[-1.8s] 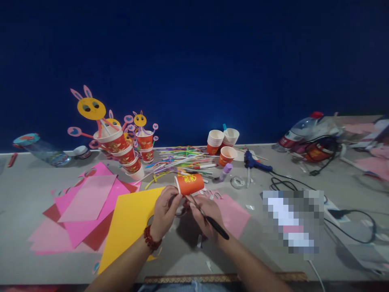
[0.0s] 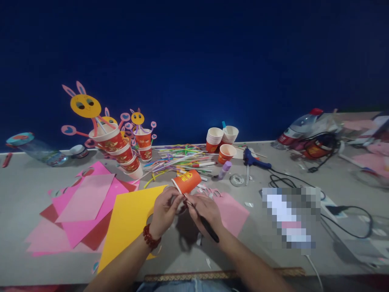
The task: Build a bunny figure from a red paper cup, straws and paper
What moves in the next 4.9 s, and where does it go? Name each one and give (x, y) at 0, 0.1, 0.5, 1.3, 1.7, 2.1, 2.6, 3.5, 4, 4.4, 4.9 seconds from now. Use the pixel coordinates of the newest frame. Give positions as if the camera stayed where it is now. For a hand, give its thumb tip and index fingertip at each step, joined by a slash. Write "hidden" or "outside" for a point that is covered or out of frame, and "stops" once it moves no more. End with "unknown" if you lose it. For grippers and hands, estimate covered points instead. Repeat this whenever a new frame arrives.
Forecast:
red paper cup: (187, 182) (187, 182) (185, 180) (184, 181) (184, 180) (183, 179) (182, 178) (170, 191) (171, 209) (176, 217) (169, 191)
black-handled scissors: (200, 216) (198, 217) (200, 217) (203, 212) (198, 217) (204, 208) (205, 208) (203, 206) stops
left hand: (182, 196)/(182, 200) (182, 196)/(182, 199) (180, 193)/(179, 195) (181, 196)/(181, 198) (182, 194)/(181, 198) (182, 198)/(183, 201) (183, 197)/(181, 191) (181, 204)/(173, 182) (183, 210)/(166, 196) (175, 214)/(169, 213) (173, 196)/(164, 181)
right hand: (190, 203)/(182, 197) (191, 204)/(182, 195) (191, 204)/(184, 199) (190, 201)/(188, 210) (189, 201)/(183, 198) (192, 201)/(190, 209) (192, 198)/(188, 206) (190, 201)/(187, 212) (191, 197)/(188, 208) (191, 195)/(188, 208) (189, 198)/(189, 208)

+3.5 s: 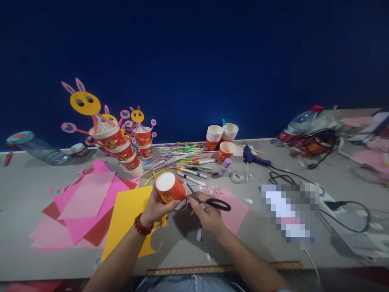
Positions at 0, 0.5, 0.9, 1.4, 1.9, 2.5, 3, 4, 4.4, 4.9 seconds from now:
red paper cup: (170, 187) (172, 204) (177, 213) (169, 188) (174, 189) (172, 189) (169, 190) (177, 200) stops
black-handled scissors: (203, 202) (205, 199) (204, 196) (203, 199) (202, 212) (202, 201) (205, 199) (206, 194) (205, 193) (206, 199)
left hand: (181, 200)/(174, 178) (183, 206)/(167, 192) (175, 210)/(170, 209) (173, 192)/(164, 178) (174, 187)/(177, 183) (178, 197)/(170, 178) (169, 207)/(169, 181) (182, 204)/(177, 183) (181, 206)/(178, 185) (181, 202)/(181, 182)
right hand: (190, 197)/(188, 208) (191, 193)/(188, 204) (192, 191)/(188, 204) (189, 194)/(190, 204) (188, 206)/(182, 206) (188, 199)/(189, 209) (192, 194)/(187, 196) (195, 189)/(193, 199) (193, 188)/(192, 197) (194, 194)/(194, 202)

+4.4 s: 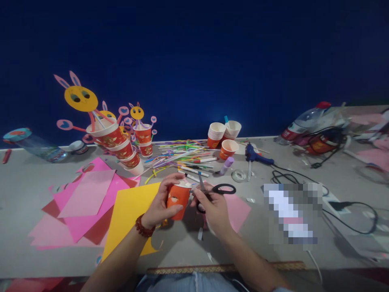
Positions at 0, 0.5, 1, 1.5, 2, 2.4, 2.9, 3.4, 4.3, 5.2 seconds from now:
red paper cup: (178, 201) (179, 200) (177, 202) (177, 200) (179, 202) (179, 203) (179, 204) (180, 203) (181, 201) (185, 198)
black-handled scissors: (207, 193) (208, 200) (206, 213) (231, 186) (204, 209) (201, 214) (201, 214) (199, 212) (201, 209) (211, 196)
left hand: (183, 207)/(180, 185) (183, 203)/(183, 182) (180, 203)/(185, 182) (177, 200)/(183, 180) (183, 201)/(185, 181) (184, 203)/(187, 183) (184, 204)/(186, 183) (186, 203)/(187, 183) (188, 204)/(185, 183) (188, 206)/(194, 212)
right hand: (195, 188)/(194, 197) (196, 194)/(196, 202) (196, 200)/(190, 201) (217, 184)/(215, 191) (199, 196)/(191, 196) (201, 198)/(193, 200) (199, 199)/(195, 202) (198, 198)/(194, 200) (197, 193)/(195, 196) (197, 198)/(199, 199)

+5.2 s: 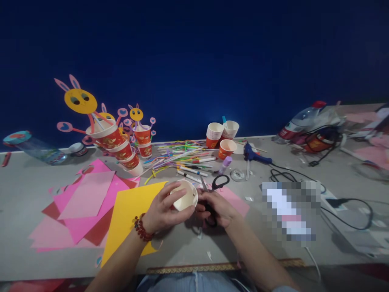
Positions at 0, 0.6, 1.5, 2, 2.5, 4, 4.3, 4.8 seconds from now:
red paper cup: (184, 197) (181, 187) (180, 186) (181, 187) (181, 187) (187, 210) (190, 210) (190, 209)
black-handled scissors: (210, 195) (207, 206) (205, 203) (199, 212) (205, 209) (211, 205) stops
left hand: (186, 205)/(192, 210) (184, 197)/(188, 196) (184, 199)/(192, 198) (184, 200)/(191, 201) (185, 200)/(191, 200) (185, 196)/(183, 200) (187, 196)/(185, 201) (186, 196)/(187, 201)
right hand: (196, 197)/(198, 198) (193, 195)/(192, 197) (193, 196)/(195, 200) (194, 199)/(193, 203) (193, 197)/(195, 202) (189, 197)/(189, 191) (190, 195)/(192, 195) (191, 194)/(191, 194)

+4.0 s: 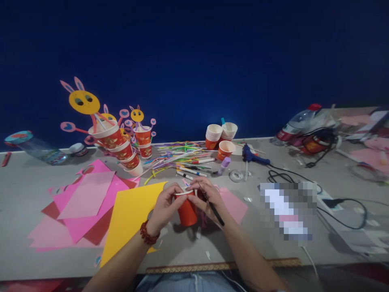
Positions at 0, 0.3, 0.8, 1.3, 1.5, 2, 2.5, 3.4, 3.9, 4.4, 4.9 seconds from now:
red paper cup: (187, 208) (189, 209) (190, 208) (186, 198) (188, 196) (184, 190) (186, 195) (187, 195) (187, 193) (187, 196) (183, 192)
black-handled scissors: (210, 204) (212, 204) (210, 205) (211, 203) (216, 201) (221, 205) (222, 208) (215, 206) (215, 206) (216, 205) (207, 209)
left hand: (185, 195)/(182, 200) (186, 195)/(185, 200) (186, 196)/(187, 200) (187, 196)/(182, 183) (188, 198)/(181, 180) (185, 199)/(179, 179) (182, 201)/(181, 180) (186, 202)/(185, 182) (186, 198)/(179, 177) (183, 195)/(183, 197) (180, 190)/(181, 194)
right hand: (189, 196)/(188, 190) (190, 194)/(192, 194) (190, 193)/(191, 194) (192, 190)/(193, 193) (198, 186)/(196, 186) (198, 196)/(194, 195) (196, 199)/(193, 190) (193, 197)/(194, 197) (194, 197)/(192, 197) (198, 191)/(193, 184) (195, 194)/(189, 192)

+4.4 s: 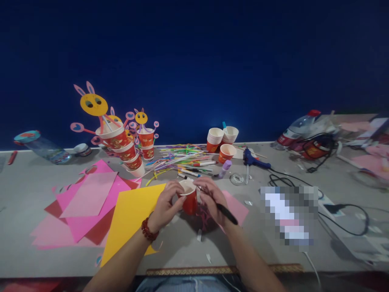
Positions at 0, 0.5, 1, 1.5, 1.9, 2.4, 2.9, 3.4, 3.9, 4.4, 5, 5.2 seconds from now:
red paper cup: (188, 197) (184, 193) (183, 192) (179, 185) (176, 182) (176, 182) (178, 186) (178, 186) (177, 182) (177, 183) (184, 183) (182, 181)
black-handled scissors: (217, 206) (208, 210) (207, 211) (207, 211) (206, 207) (206, 206) (206, 212) (208, 211) (206, 202) (207, 206) stops
right hand: (200, 192)/(194, 185) (197, 195)/(190, 193) (191, 197)/(187, 195) (191, 198)/(187, 199) (192, 196)/(188, 196) (193, 194)/(189, 193) (190, 198)/(187, 203) (190, 197)/(187, 203) (193, 190)/(190, 198) (193, 193)/(188, 201) (191, 195)/(188, 201) (192, 192)/(189, 200)

